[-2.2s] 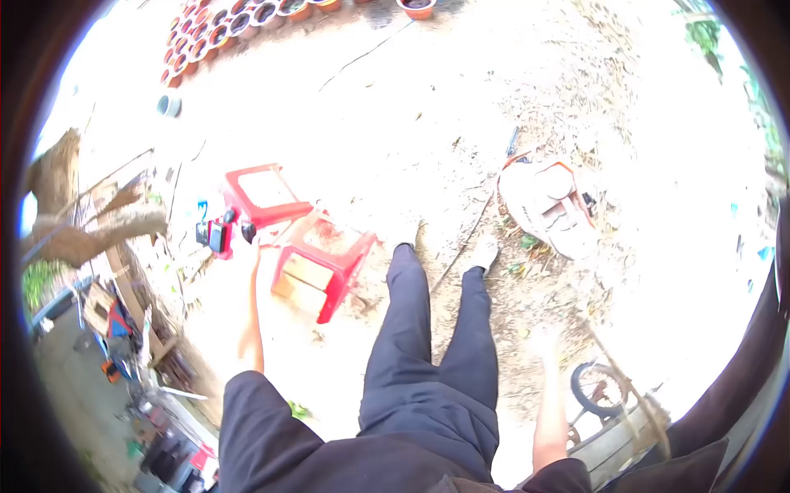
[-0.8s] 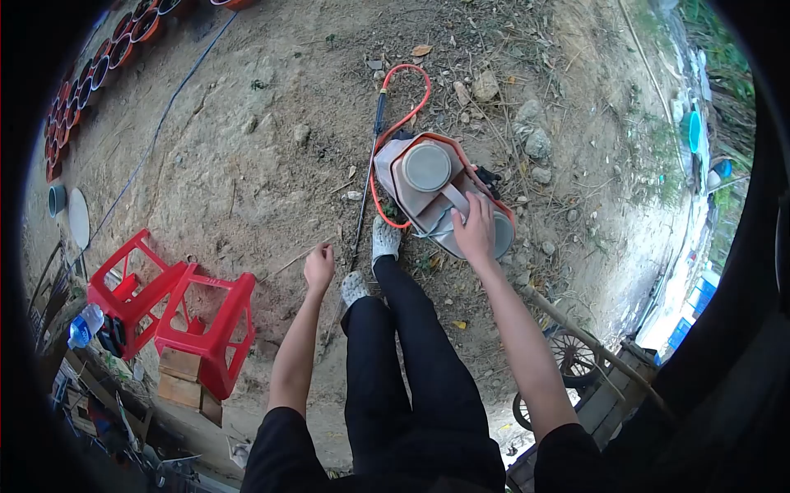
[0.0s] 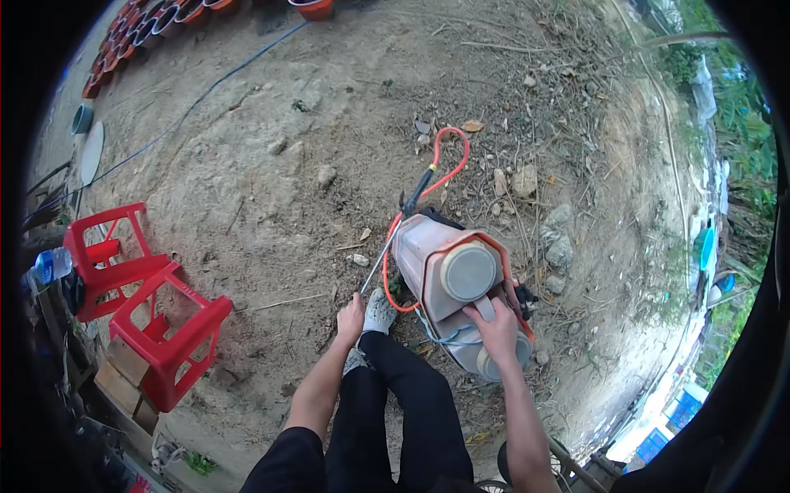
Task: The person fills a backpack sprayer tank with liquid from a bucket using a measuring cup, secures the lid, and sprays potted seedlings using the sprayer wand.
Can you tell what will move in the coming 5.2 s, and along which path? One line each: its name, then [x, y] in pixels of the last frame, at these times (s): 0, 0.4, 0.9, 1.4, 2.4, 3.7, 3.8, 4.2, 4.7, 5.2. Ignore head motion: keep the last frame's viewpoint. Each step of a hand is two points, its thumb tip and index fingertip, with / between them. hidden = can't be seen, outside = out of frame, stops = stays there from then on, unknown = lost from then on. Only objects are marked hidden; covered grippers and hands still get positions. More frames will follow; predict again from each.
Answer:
backpack sprayer tank: [459, 290] [554, 377] [610, 357] [660, 204] outside outside outside stops
metal sprayer wand: [385, 250] [299, 406] hidden hidden hidden outside outside outside outside outside
round cream tank lid: [504, 357] [600, 470] [653, 454] [731, 297] hidden outside stops
left hand: [363, 301]/[357, 300] [291, 485]/[276, 461] unknown
right hand: [468, 309]/[486, 313] [586, 407]/[597, 409] [669, 379]/[666, 386] [715, 182]/[718, 201] unknown

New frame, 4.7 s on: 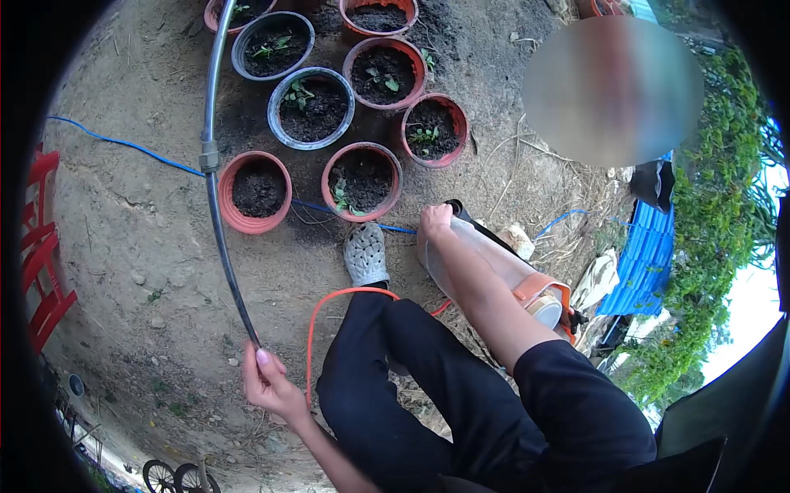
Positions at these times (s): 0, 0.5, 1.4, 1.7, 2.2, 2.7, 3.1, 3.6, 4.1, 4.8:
backpack sprayer tank: [504, 274] [504, 274] [504, 274] [504, 274] [516, 313] [523, 361] [525, 405] [531, 412] [528, 407] [547, 389]
metal sprayer wand: [220, 234] [231, 246] [257, 277] [251, 292] [312, 427] outside outside outside outside outside
round cream tank lid: [578, 383] [578, 383] [578, 383] [578, 383] [585, 390] [578, 441] [549, 476] hidden hidden [583, 461]
left hand: [259, 352]/[250, 334] [274, 361]/[265, 346] [295, 387]/[287, 373] [304, 416]/[300, 410] outside/[356, 484] outside outside outside outside outside
right hand: [426, 222]/[429, 220] [427, 226]/[431, 224] [423, 228]/[429, 214] [464, 289]/[479, 269] [539, 352]/[556, 332] [557, 406]/[562, 396] [544, 449]/[550, 435] [549, 443]/[543, 443] [549, 442]/[546, 442] [587, 428]/[592, 408]

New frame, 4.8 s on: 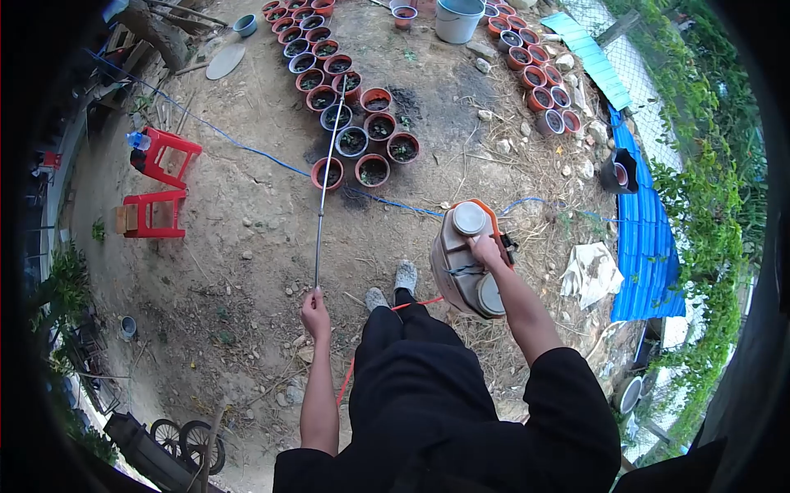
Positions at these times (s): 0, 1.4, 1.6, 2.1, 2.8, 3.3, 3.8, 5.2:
backpack sprayer tank: [469, 261] [478, 273] [488, 240] [494, 128] [466, 61] [460, 54] stops
metal sprayer wand: [318, 246] [306, 195] [310, 154] [328, 82] [341, 22] [338, 11] [361, 15] [370, 22]
round cream tank lid: [492, 295] [490, 302] [500, 258] [519, 119] [493, 31] [486, 23] [486, 23] [487, 31]
left hand: [317, 288]/[318, 293] [310, 241]/[315, 245] [314, 187]/[317, 192] [334, 107]/[336, 120] [366, 33]/[369, 43] [362, 17]/[365, 25] [382, 20]/[382, 29] [396, 27]/[399, 35]
right hand: [465, 239]/[481, 242] [485, 244]/[489, 259] [496, 198]/[499, 213] [501, 79]/[508, 91] [457, 26]/[464, 33] [451, 16]/[457, 15] [447, 11]/[465, 9] [479, 28]/[503, 32]

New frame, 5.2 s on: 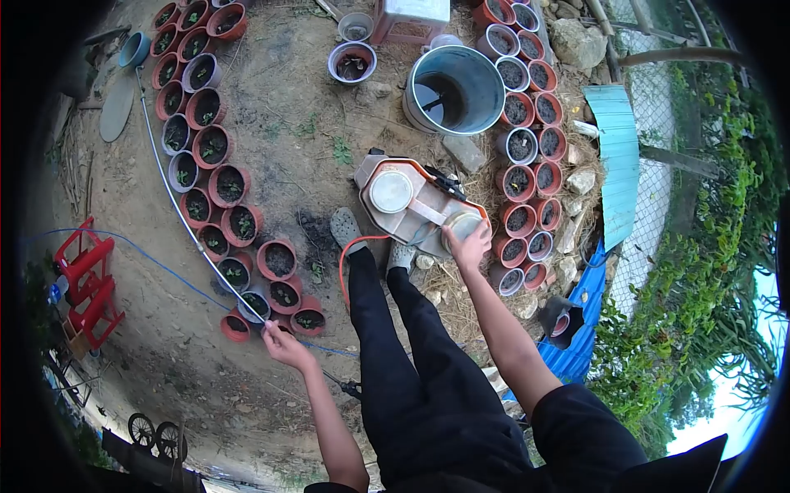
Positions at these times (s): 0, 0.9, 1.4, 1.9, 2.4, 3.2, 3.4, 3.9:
metal sprayer wand: [225, 281] [226, 295] [234, 280] [252, 277] [245, 296] [252, 278] [247, 276] [239, 270]
round cream tank lid: [464, 230] [461, 237] hidden hidden hidden hidden [438, 238] [464, 232]
left hand: [267, 324]/[277, 320] [268, 336]/[277, 331] [272, 318]/[279, 314] [291, 307]/[296, 303] [293, 315]/[297, 310] [291, 313]/[297, 310] [286, 317]/[294, 314] [278, 321]/[287, 316]
right hand: [451, 225]/[495, 231] [439, 204]/[458, 196] [337, 154]/[339, 152] [357, 169]/[360, 163] [357, 166]/[361, 161] [335, 187]/[338, 174] [302, 220]/[308, 211] [450, 223]/[487, 225]

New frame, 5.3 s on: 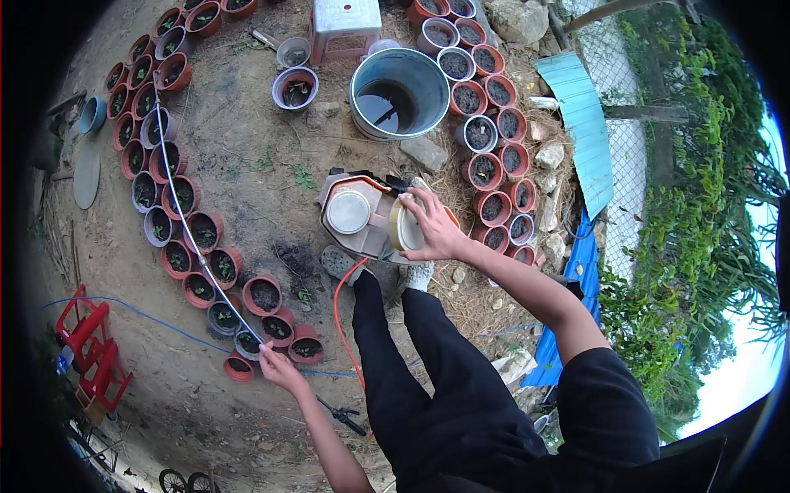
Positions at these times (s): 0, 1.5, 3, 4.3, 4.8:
metal sprayer wand: [220, 290] [260, 296] [249, 297] [269, 351] [265, 337]
round cream tank lid: [409, 222] [374, 228] stops
clear plastic measuring cup: [384, 47] [384, 47] [379, 107] stops
left hand: [261, 348]/[273, 343] [315, 307]/[320, 306] [300, 323]/[303, 325] [315, 352]/[320, 349] [311, 345]/[316, 339]
right hand: [408, 254]/[404, 195] [411, 67]/[400, 63] [381, 100]/[389, 86] [382, 121]/[392, 90] [389, 113]/[389, 89]

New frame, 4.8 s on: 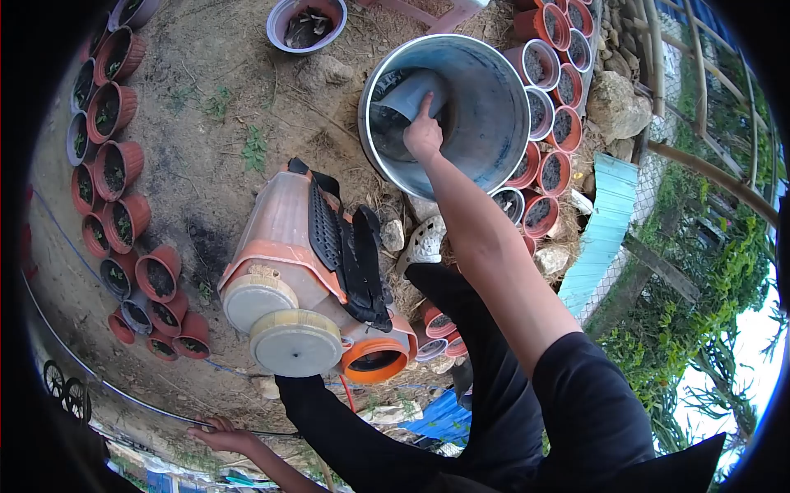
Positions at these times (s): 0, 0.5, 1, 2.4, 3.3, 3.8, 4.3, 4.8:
metal sprayer wand: [133, 399] [104, 421] [81, 404] hidden hidden [68, 402] [108, 398] [158, 413]
clear plastic measuring cup: [411, 99] [466, 155] [518, 433] [409, 441] [408, 462] [474, 436] [446, 122] [419, 118]
left hand: [184, 433]/[193, 414] [163, 463]/[175, 444] [127, 458]/[138, 438] [109, 459]/[124, 444] [104, 452]/[117, 440] [110, 457]/[122, 441] [157, 440]/[165, 418] [199, 436]/[202, 413]
right hand: [412, 129]/[434, 95] [506, 160]/[504, 143] [545, 423]/[557, 397] [389, 447]/[435, 419] [389, 425]/[426, 413] [483, 429]/[516, 357] [434, 137]/[450, 101] [389, 128]/[385, 94]

